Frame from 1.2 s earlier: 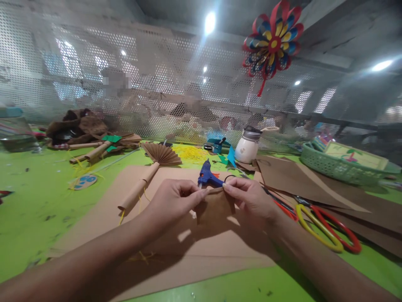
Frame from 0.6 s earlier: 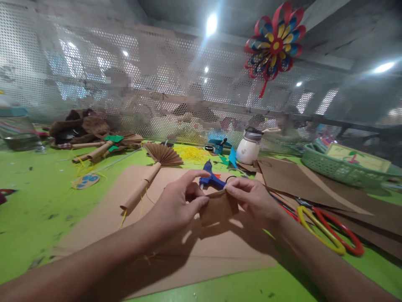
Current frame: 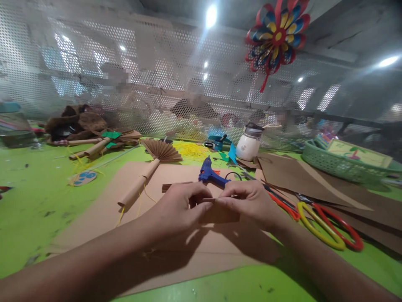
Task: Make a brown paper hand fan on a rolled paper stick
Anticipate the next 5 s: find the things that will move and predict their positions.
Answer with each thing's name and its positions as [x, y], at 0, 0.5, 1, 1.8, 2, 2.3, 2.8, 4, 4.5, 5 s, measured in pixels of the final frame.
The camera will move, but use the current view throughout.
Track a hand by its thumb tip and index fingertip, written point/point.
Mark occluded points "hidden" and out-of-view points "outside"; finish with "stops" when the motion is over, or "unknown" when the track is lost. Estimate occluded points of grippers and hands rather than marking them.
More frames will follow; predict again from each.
small brown paper sheet with pleated edge: [219, 210] [219, 225] [220, 220] [219, 214] [218, 213] [216, 225] [212, 221] [212, 215] [210, 207] [209, 210]
left hand: [209, 204]/[213, 209] [211, 210]/[207, 224] [211, 213]/[207, 218] [207, 199]/[197, 213] [207, 197]/[196, 211] [212, 204]/[206, 219] [209, 200]/[201, 212] [209, 186]/[210, 193] [211, 199]/[212, 193] [211, 197]/[213, 189]
right hand: [218, 202]/[220, 209] [217, 207]/[216, 213] [217, 203]/[216, 207] [219, 196]/[221, 203] [220, 194]/[224, 200] [216, 202]/[221, 212] [218, 200]/[218, 203] [217, 199]/[212, 193] [219, 196]/[212, 192] [216, 200]/[207, 194]

